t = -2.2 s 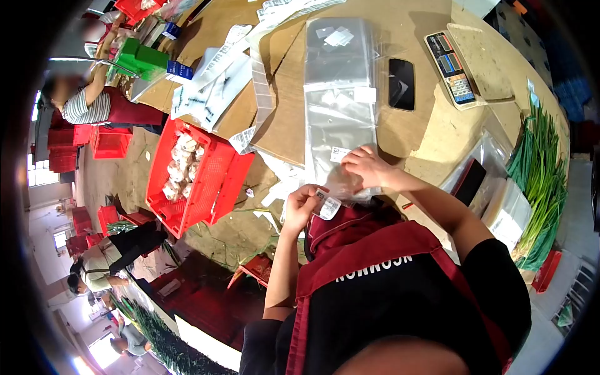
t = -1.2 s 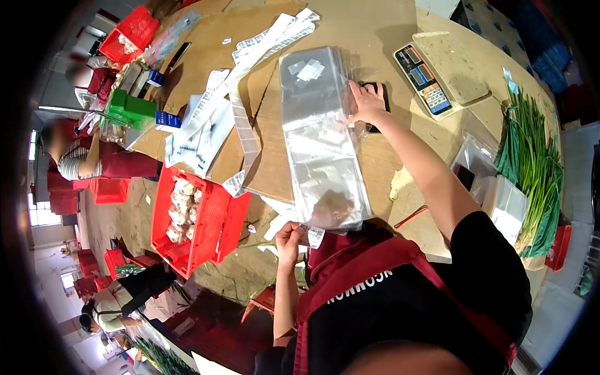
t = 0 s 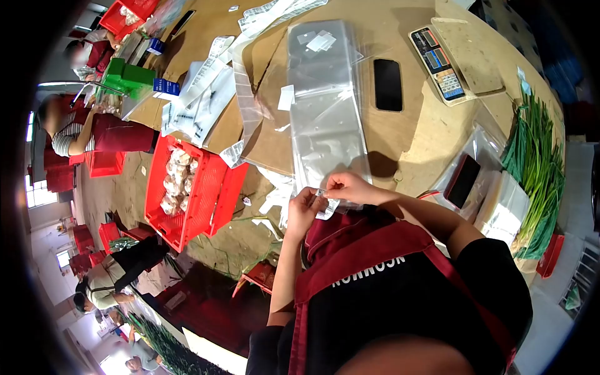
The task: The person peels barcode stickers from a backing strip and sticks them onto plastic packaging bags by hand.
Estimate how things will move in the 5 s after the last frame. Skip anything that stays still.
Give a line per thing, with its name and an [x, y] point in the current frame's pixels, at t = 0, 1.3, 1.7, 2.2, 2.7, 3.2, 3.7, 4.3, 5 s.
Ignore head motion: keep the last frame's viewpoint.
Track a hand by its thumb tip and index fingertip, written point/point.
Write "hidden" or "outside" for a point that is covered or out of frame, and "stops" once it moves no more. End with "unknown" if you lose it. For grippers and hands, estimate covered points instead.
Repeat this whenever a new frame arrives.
barcode sticker backing strip: [326, 206] [326, 202] [320, 204] [321, 209] [327, 204] [314, 212] [317, 208] [317, 210] [323, 203]
clear plastic bag: [329, 145] [323, 94] [324, 101] [324, 101] hidden hidden hidden hidden hidden
clear plastic bag: hidden hidden [332, 167] [333, 164] [325, 108] [326, 98] hidden hidden hidden
clear plastic bag: hidden hidden hidden hidden [333, 167] [333, 167] [333, 167] [333, 165] [326, 97]
white barcode sticker: hidden hidden [333, 177] [337, 154] [332, 103] hidden hidden hidden hidden
left hand: [324, 195]/[322, 197] [320, 201]/[323, 196] [316, 200]/[309, 204] [314, 203]/[310, 205] [322, 198]/[321, 199] [312, 203]/[306, 207] [310, 201]/[306, 207] [310, 202]/[308, 207] [320, 197]/[314, 199]
right hand: [326, 196]/[329, 194] [332, 161]/[331, 158] [330, 178]/[334, 173] [340, 177]/[345, 174] [340, 160]/[341, 158] [341, 167]/[340, 151] [345, 178]/[346, 175] [344, 173]/[345, 173] [330, 190]/[337, 185]

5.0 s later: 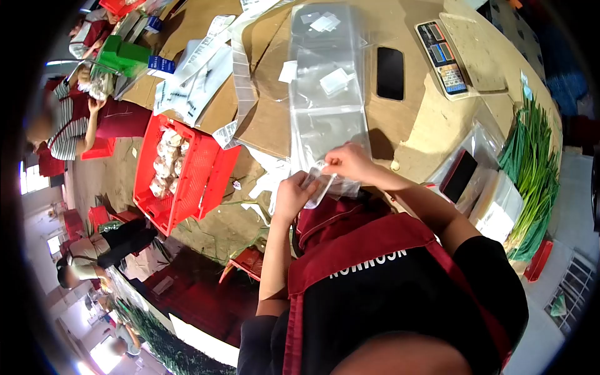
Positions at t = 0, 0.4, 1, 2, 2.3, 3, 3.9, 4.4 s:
clear plastic bag: [330, 145] [330, 145] [329, 110] [326, 78] hidden hidden hidden hidden
clear plastic bag: hidden hidden hidden [329, 150] [331, 144] [327, 81] hidden hidden
white barcode sticker: [319, 169] [336, 140] hidden hidden hidden hidden hidden hidden
white barcode sticker: hidden hidden hidden hidden hidden hidden [325, 177] [334, 143]
left hand: [314, 182]/[309, 184] [304, 187]/[303, 185] [312, 185]/[313, 187] [316, 180]/[312, 186] [314, 182]/[311, 188] [312, 178]/[304, 179] [326, 185]/[325, 179] [308, 184]/[307, 185]
right hand: [326, 175]/[333, 170] [346, 171]/[339, 158] [371, 84]/[374, 81] [339, 159]/[342, 155] [343, 147]/[344, 146] [338, 149]/[335, 134] [329, 180]/[336, 178] [343, 163]/[343, 153]

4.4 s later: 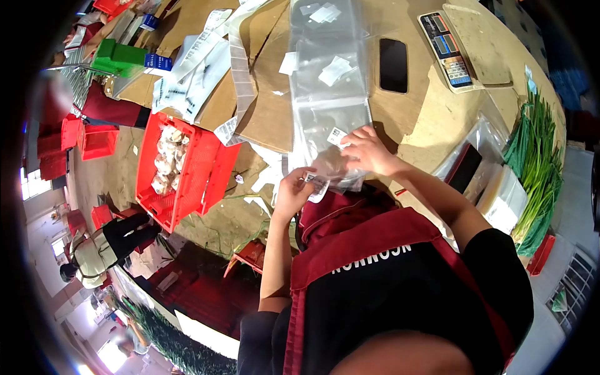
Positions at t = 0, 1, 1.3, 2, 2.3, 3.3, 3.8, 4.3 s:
clear plastic bag: hidden [334, 140] [334, 143] [329, 71] hidden hidden hidden hidden
white barcode sticker: hidden hidden hidden [322, 174] [324, 172] [346, 136] [342, 136] hidden
left hand: [311, 180]/[310, 181] [312, 181]/[309, 184] [307, 182]/[304, 187] [323, 179]/[322, 175] [323, 180]/[323, 171] [312, 175]/[309, 178] [316, 174]/[316, 175] [314, 176]/[313, 183]
right hand: [346, 157]/[346, 148] [345, 134]/[349, 113] [345, 157]/[348, 154] [331, 168]/[336, 168] [327, 174]/[328, 170] [351, 152]/[349, 126] [352, 158]/[352, 151] [352, 134]/[350, 133]

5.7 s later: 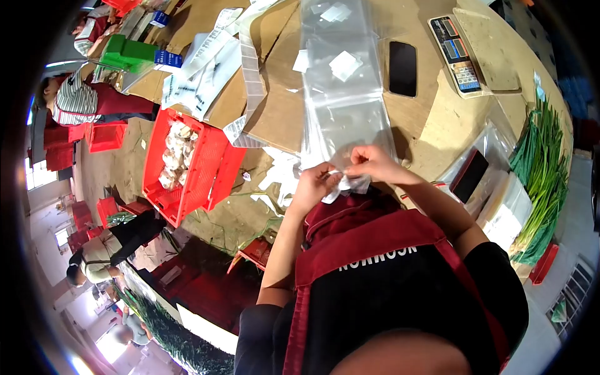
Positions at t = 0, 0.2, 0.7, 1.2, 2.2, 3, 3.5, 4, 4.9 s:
barcode sticker backing strip: [333, 188] [334, 184] [332, 176] [331, 183] [345, 184] [341, 181] [343, 187] [337, 189] [344, 186]
clear plastic bag: [350, 136] [350, 136] [350, 136] [347, 138] [345, 95] hidden hidden hidden hidden
clear plastic bag: hidden hidden hidden hidden [346, 144] [346, 144] [346, 144] [347, 146] [345, 96]
white barcode sticker: [337, 173] [337, 172] [332, 157] [355, 135] [365, 103] hidden hidden hidden hidden
white barcode sticker: hidden hidden hidden hidden [343, 169] [361, 137] [356, 135] [357, 139] hidden
left hand: [337, 178]/[336, 172] [331, 172]/[331, 169] [332, 168]/[322, 172] [327, 178]/[326, 178] [341, 171]/[340, 169] [337, 174]/[330, 177] [337, 179]/[333, 182] [331, 182]/[329, 185] [345, 172]/[344, 173]
right hand: [348, 172]/[351, 168] [345, 170]/[345, 162] [340, 163]/[343, 156] [364, 156]/[365, 153] [347, 172]/[343, 165] [369, 141]/[370, 114] [368, 161]/[367, 157] [365, 162]/[365, 157] [349, 176]/[354, 173]

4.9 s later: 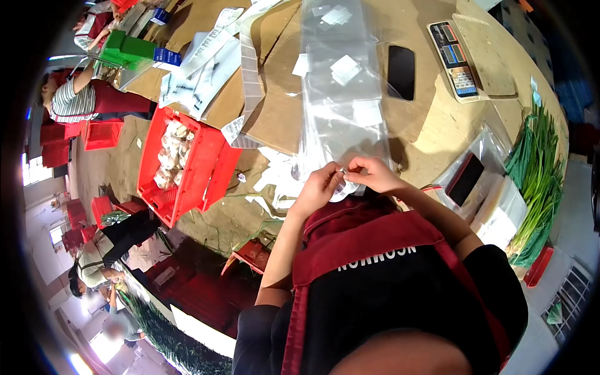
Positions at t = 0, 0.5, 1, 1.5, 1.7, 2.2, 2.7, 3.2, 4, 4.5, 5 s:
barcode sticker backing strip: [342, 187] [329, 188] [327, 186] [339, 188] [339, 188] [324, 185] [341, 180] [331, 187] [330, 190] [342, 185] [328, 181]
clear plastic bag: hidden [343, 147] [345, 148] [349, 90] hidden hidden hidden hidden hidden hidden hidden
clear plastic bag: hidden hidden hidden hidden [346, 144] [346, 144] [354, 82] [349, 76] hidden hidden hidden
clear plastic bag: hidden hidden hidden hidden hidden hidden hidden [345, 142] [354, 134] [349, 91] hidden
white barcode sticker: [343, 172] [354, 143] [355, 140] hidden hidden hidden hidden hidden hidden hidden hidden
white barcode sticker: hidden hidden hidden [342, 172] [341, 173] [359, 136] hidden hidden hidden hidden hidden
white barcode sticker: hidden hidden hidden hidden hidden hidden hidden [360, 141] [367, 127] [365, 102] hidden
white barcode sticker: hidden hidden hidden hidden hidden hidden hidden hidden hidden [343, 168] [364, 135]
left hand: [343, 174]/[342, 175] [330, 176]/[324, 176] [321, 173]/[321, 176] [340, 176]/[340, 173] [340, 176]/[336, 178] [323, 177]/[320, 180] [343, 181]/[342, 172] [333, 172]/[328, 173] [327, 173]/[326, 178] [346, 171]/[343, 174] [330, 173]/[329, 170]
right hand: [347, 177]/[351, 175] [360, 147]/[365, 130] [360, 158]/[363, 157] [348, 179]/[351, 170] [346, 179]/[352, 178] [358, 168]/[361, 157] [360, 151]/[361, 145] [368, 147]/[372, 129] [380, 117]/[379, 113] [348, 176]/[355, 174] [364, 163]/[367, 157]

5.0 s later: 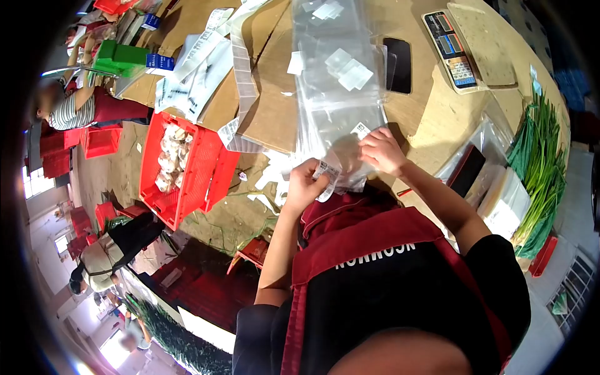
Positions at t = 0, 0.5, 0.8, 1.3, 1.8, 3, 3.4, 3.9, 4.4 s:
barcode sticker backing strip: [325, 180] [326, 187] [339, 181] [329, 182] [331, 183] [325, 190] [324, 185] [334, 186] [332, 178]
clear plastic bag: [342, 141] [344, 145] [351, 93] [344, 80] hidden hidden hidden hidden hidden
clear plastic bag: hidden hidden hidden [340, 143] [340, 143] [337, 148] [354, 87] [343, 77] [343, 77]
white barcode sticker: [361, 131] [358, 133] [366, 108] [367, 92] hidden hidden hidden hidden hidden
white barcode sticker: hidden hidden hidden [353, 146] [351, 136] [342, 139] [357, 92] [354, 80] [354, 80]
left hand: [327, 172]/[326, 168] [325, 175]/[321, 181] [336, 173]/[335, 171] [333, 171]/[324, 171] [328, 174]/[323, 176] [323, 181]/[318, 182] [321, 179]/[318, 180] [334, 174]/[329, 175] [329, 174]/[328, 168]
right hand: [362, 160]/[365, 153] [361, 154]/[363, 151] [361, 136]/[362, 132] [357, 143]/[362, 141] [363, 154]/[365, 148] [350, 158]/[353, 155] [398, 88]/[399, 82] [337, 182]/[344, 180] [336, 172]/[339, 167]

